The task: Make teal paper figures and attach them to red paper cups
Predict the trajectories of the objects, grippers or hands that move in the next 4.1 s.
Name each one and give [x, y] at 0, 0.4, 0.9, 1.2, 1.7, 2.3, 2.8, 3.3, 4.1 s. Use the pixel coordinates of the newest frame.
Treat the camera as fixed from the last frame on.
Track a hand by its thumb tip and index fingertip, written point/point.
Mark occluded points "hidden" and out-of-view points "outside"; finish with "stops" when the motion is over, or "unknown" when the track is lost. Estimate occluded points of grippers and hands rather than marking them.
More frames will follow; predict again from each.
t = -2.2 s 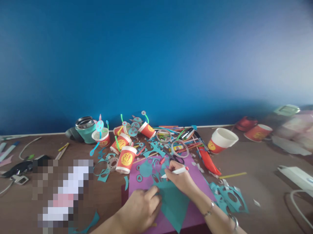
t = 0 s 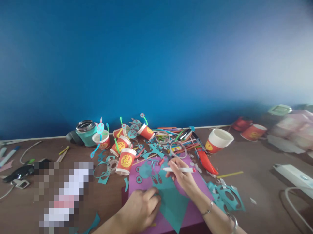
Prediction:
white marker with red end: [180, 170] [165, 174] [160, 185] [167, 182] [170, 180] [166, 183] [150, 154] stops
red marker cap: [161, 162] [156, 165] [146, 171] [148, 174] [152, 182] [150, 188] [150, 167] [150, 167] hidden
black-handled scissors: [174, 160] [174, 160] [174, 160] [174, 160] [174, 160] [174, 160] [172, 159] [171, 158] [168, 155]
teal paper sheet: [173, 199] [173, 199] [173, 199] [173, 199] [173, 199] [173, 199] [173, 199] [168, 198] [147, 164]
left hand: [159, 205]/[162, 203] [154, 191]/[159, 194] [147, 173]/[151, 172] [149, 176]/[152, 171] [153, 183]/[157, 179] [155, 184]/[157, 187] [155, 192]/[147, 184] [153, 187]/[149, 190] [141, 168]/[141, 173]
right hand: [169, 163]/[169, 169] [164, 171]/[157, 163] [154, 174]/[151, 171] [163, 167]/[163, 177] [164, 168]/[166, 179] [158, 171]/[161, 183] [172, 158]/[165, 151] [176, 164]/[172, 156] [166, 162]/[165, 154]

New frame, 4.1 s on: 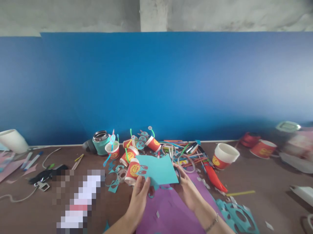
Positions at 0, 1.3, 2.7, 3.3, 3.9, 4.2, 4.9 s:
black-handled scissors: [175, 166] [161, 193] [161, 187] [166, 187] [169, 187] [173, 191] [174, 194]
teal paper sheet: [158, 170] [149, 163] [153, 166] [159, 167] [163, 174] [164, 178] [166, 187]
left hand: [149, 179]/[148, 184] [147, 177]/[141, 186] [151, 178]/[146, 191] [149, 176]/[145, 181] [152, 178]/[152, 187] [155, 182]/[155, 190] [158, 187]/[159, 196]
right hand: [173, 174]/[172, 166] [156, 203]/[157, 200] [155, 195]/[156, 198] [162, 197]/[161, 197] [166, 198]/[167, 200] [172, 202]/[172, 204] [174, 201]/[173, 205]

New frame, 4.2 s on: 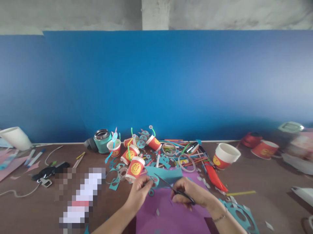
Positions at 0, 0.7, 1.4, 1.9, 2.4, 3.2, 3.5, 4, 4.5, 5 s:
black-handled scissors: [173, 189] [174, 192] [164, 179] stops
teal paper sheet: [164, 176] [167, 186] [167, 194] stops
left hand: [155, 180]/[155, 188] [159, 185]/[159, 194] [154, 171]/[155, 174] [157, 170]/[158, 172] [157, 170]/[158, 172] [156, 169]/[158, 172] [157, 170]/[159, 172] [158, 170]/[160, 176] [156, 170]/[158, 176] [157, 170]/[158, 177]
right hand: [172, 200]/[172, 202] [174, 200]/[173, 203] [157, 178]/[157, 181] [156, 182]/[156, 185] [156, 182]/[157, 186] stops

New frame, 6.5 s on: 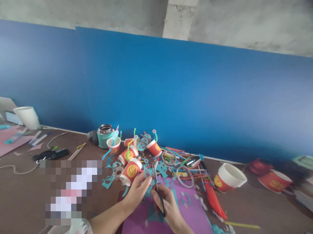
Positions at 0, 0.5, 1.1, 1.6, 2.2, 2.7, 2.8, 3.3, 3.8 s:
black-handled scissors: [156, 187] [157, 186] [156, 187] [164, 183] [166, 184] [155, 190] stops
small teal cutout with red ovals: [149, 172] [148, 171] [148, 170] [155, 182] [157, 179] [150, 170] [150, 170] [150, 172] [150, 173]
left hand: [153, 176]/[149, 186] [152, 175]/[149, 184] [150, 175]/[149, 182] [157, 186]/[159, 191] [156, 180]/[154, 184] [150, 173]/[147, 177] [151, 175]/[148, 178] stops
right hand: [150, 191]/[153, 198] [148, 192]/[153, 198] [148, 192]/[153, 198] [157, 185]/[159, 193] [160, 184]/[160, 192] [148, 194]/[149, 200] stops

